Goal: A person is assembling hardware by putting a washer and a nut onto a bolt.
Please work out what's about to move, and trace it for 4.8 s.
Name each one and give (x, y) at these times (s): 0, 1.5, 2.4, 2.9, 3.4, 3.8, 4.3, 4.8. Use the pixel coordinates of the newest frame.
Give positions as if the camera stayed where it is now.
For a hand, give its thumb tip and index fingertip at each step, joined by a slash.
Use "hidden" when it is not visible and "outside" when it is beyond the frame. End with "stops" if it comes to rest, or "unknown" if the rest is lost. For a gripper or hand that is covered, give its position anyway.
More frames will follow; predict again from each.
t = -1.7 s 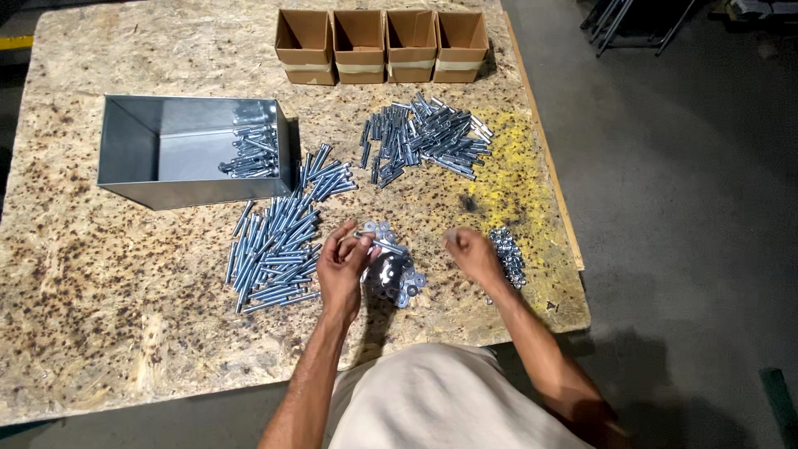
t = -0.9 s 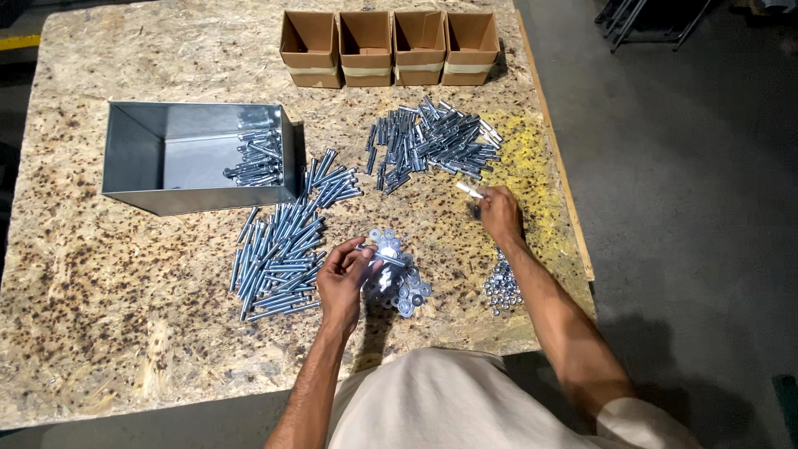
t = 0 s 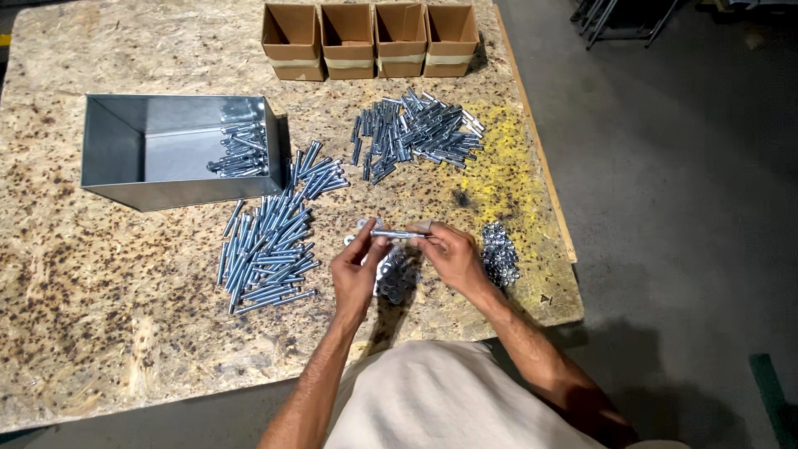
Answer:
long silver bolt: (388, 233) (361, 230) (375, 230) (369, 231) (376, 229) stops
metal sleeve tube: (407, 234) (365, 230) (378, 229) (373, 230) (380, 228) (382, 230) stops
left hand: (382, 240)/(373, 221) (349, 238)/(337, 223) (361, 238)/(353, 224) (356, 240)/(348, 226) (363, 238)/(354, 224) (367, 239)/(360, 225) stops
right hand: (419, 246)/(414, 234) (404, 243)/(404, 235) (394, 245)/(405, 201) (480, 232)/(485, 227) (419, 231)/(419, 209) (412, 235)/(411, 219) (411, 233)/(411, 219) (412, 228)/(412, 234)

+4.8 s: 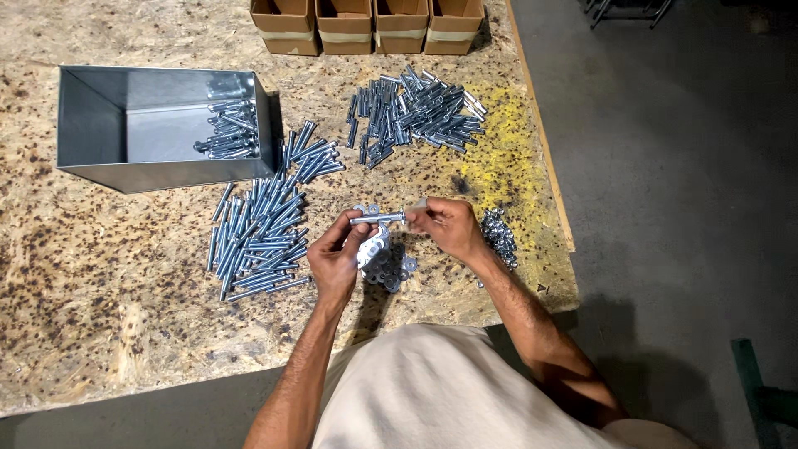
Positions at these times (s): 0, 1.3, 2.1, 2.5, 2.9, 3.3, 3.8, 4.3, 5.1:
long silver bolt: (377, 218) (383, 217) (383, 220) (388, 219) (274, 154) hidden hidden hidden hidden
metal sleeve tube: (383, 218) (388, 217) (389, 219) (393, 217) (278, 157) hidden hidden hidden hidden
small hex nut: (407, 217) (411, 213) (410, 216) (415, 216) (295, 164) hidden hidden hidden hidden
left hand: (363, 228)/(357, 211) (367, 224)/(362, 209) (370, 229)/(366, 215) (373, 227)/(372, 215) (262, 146)/(264, 145) (213, 147)/(222, 134) (233, 145)/(233, 139) (311, 165)/(316, 163) (353, 202)/(352, 200)
right hand: (410, 216)/(410, 222) (437, 194)/(430, 234) (411, 219)/(410, 210) (416, 219)/(416, 207) (428, 211)/(428, 190) (451, 224)/(446, 213) (449, 223)/(442, 215) (433, 236)/(427, 228) (409, 261)/(403, 251)

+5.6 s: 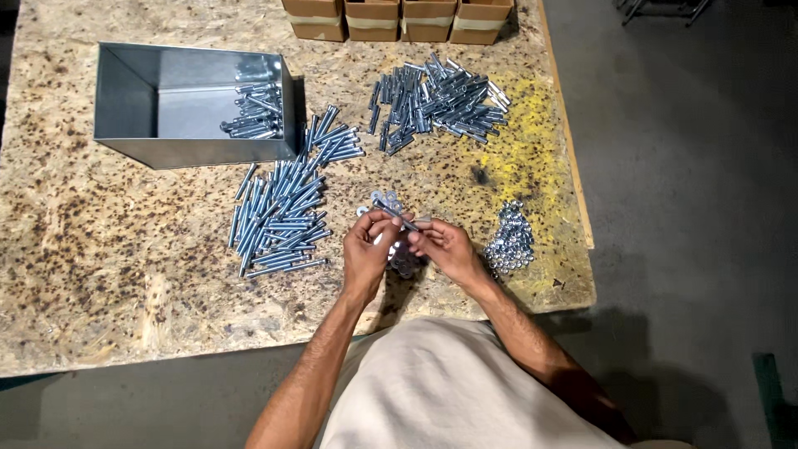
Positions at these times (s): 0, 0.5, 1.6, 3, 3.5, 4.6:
long silver bolt: (395, 215) (400, 247) (384, 231) (387, 229) (389, 227) (386, 218)
left hand: (396, 220)/(392, 215) (390, 249)/(392, 238) (373, 238)/(377, 232) (375, 239)/(380, 232) (376, 235)/(381, 229) (373, 228)/(377, 218)
right hand: (412, 237)/(411, 226) (419, 252)/(420, 248) (477, 220)/(477, 217) (498, 223)/(501, 211) (452, 191)/(453, 208) (423, 180)/(427, 175)

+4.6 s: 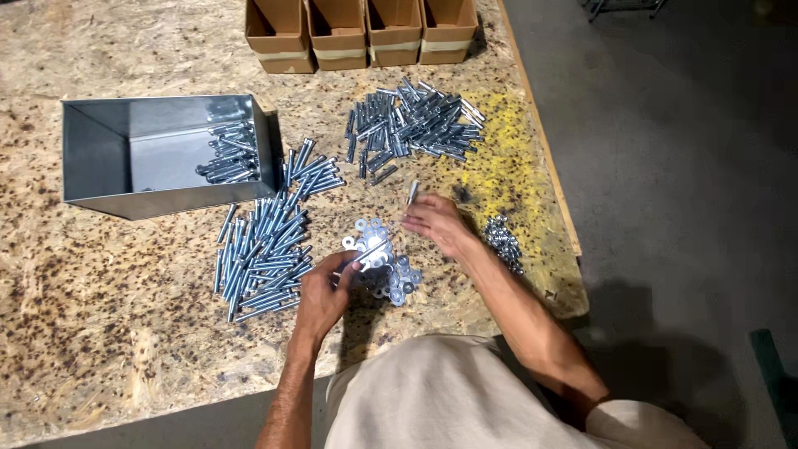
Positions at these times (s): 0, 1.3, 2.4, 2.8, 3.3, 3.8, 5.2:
long silver bolt: (368, 252) (374, 256) (391, 253) (392, 254) (382, 252) (371, 252) (373, 251)
metal sleeve tube: (413, 193) (424, 238) (407, 248) (407, 250) (387, 251) (375, 251) (377, 250)
left hand: (356, 264)/(359, 253) (363, 267)/(368, 258) (393, 262)/(390, 242) (397, 263)/(391, 244) (370, 265)/(368, 251) (358, 263)/(355, 249) (361, 261)/(358, 247)
right hand: (403, 208)/(407, 201) (430, 241)/(429, 226) (413, 255)/(422, 235) (414, 255)/(424, 233) (500, 216)/(498, 210) (412, 269)/(407, 259) (471, 220)/(473, 213)

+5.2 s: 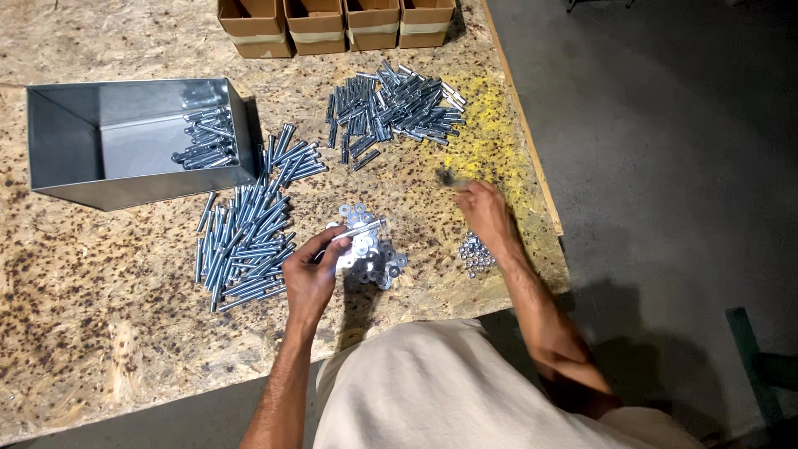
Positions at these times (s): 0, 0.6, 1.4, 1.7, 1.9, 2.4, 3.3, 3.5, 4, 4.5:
long silver bolt: (357, 231) (361, 231) (370, 230) (372, 227) (372, 227) (375, 231) (160, 143) hidden hidden hidden
metal sleeve tube: (360, 229) (364, 229) (374, 229) (377, 225) (377, 226) (380, 229) hidden hidden hidden hidden
flat silver washer: (378, 223) (382, 223) (392, 224) (394, 220) (394, 221) (398, 224) hidden hidden hidden hidden
left hand: (344, 241)/(341, 227) (346, 240)/(343, 226) (355, 239)/(351, 225) (357, 238)/(353, 223) (358, 237)/(355, 223) (362, 238)/(358, 224) (174, 145)/(146, 152) (167, 143)/(163, 145) (172, 136)/(171, 122) (301, 173)/(308, 172)
right hand: (455, 201)/(456, 193) (442, 213)/(441, 199) (402, 225)/(401, 222) (406, 221)/(404, 202) (419, 201)/(428, 241) (403, 231)/(402, 219) (435, 222)/(431, 202) (486, 207)/(441, 244) (451, 218)/(440, 216) (427, 256)/(410, 257)

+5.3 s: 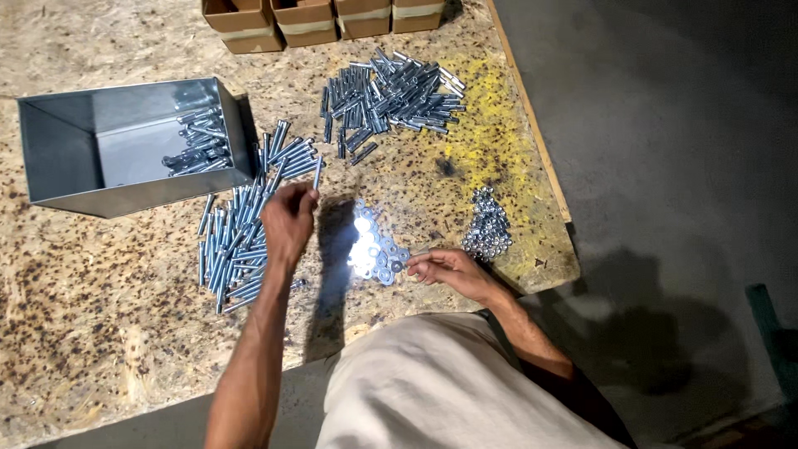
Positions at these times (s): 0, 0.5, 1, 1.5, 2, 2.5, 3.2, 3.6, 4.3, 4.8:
long silver bolt: (317, 177) (399, 249) (398, 255) (395, 246) (385, 247) (386, 248) (371, 241) (369, 246) (346, 217) (372, 227)
metal sleeve tube: (364, 153) (364, 153) (364, 153) (364, 153) (364, 153) (364, 153) (364, 153) (362, 157) (376, 189) (386, 217)
left hand: (317, 194)/(315, 194) (391, 258)/(395, 251) (399, 266)/(400, 251) (388, 259)/(393, 252) (378, 258)/(383, 249) (377, 259)/(381, 248) (359, 254)/(363, 246) (358, 259)/(360, 250) (334, 239)/(334, 230) (357, 248)/(357, 237)
right hand: (419, 266)/(409, 261) (406, 244)/(402, 230) (409, 245)/(407, 238) (413, 230)/(405, 225) (440, 219)/(429, 213) (404, 240)/(400, 232) (422, 217)/(412, 216) (379, 170)/(372, 158) (383, 186)/(386, 167) (390, 216)/(394, 194)

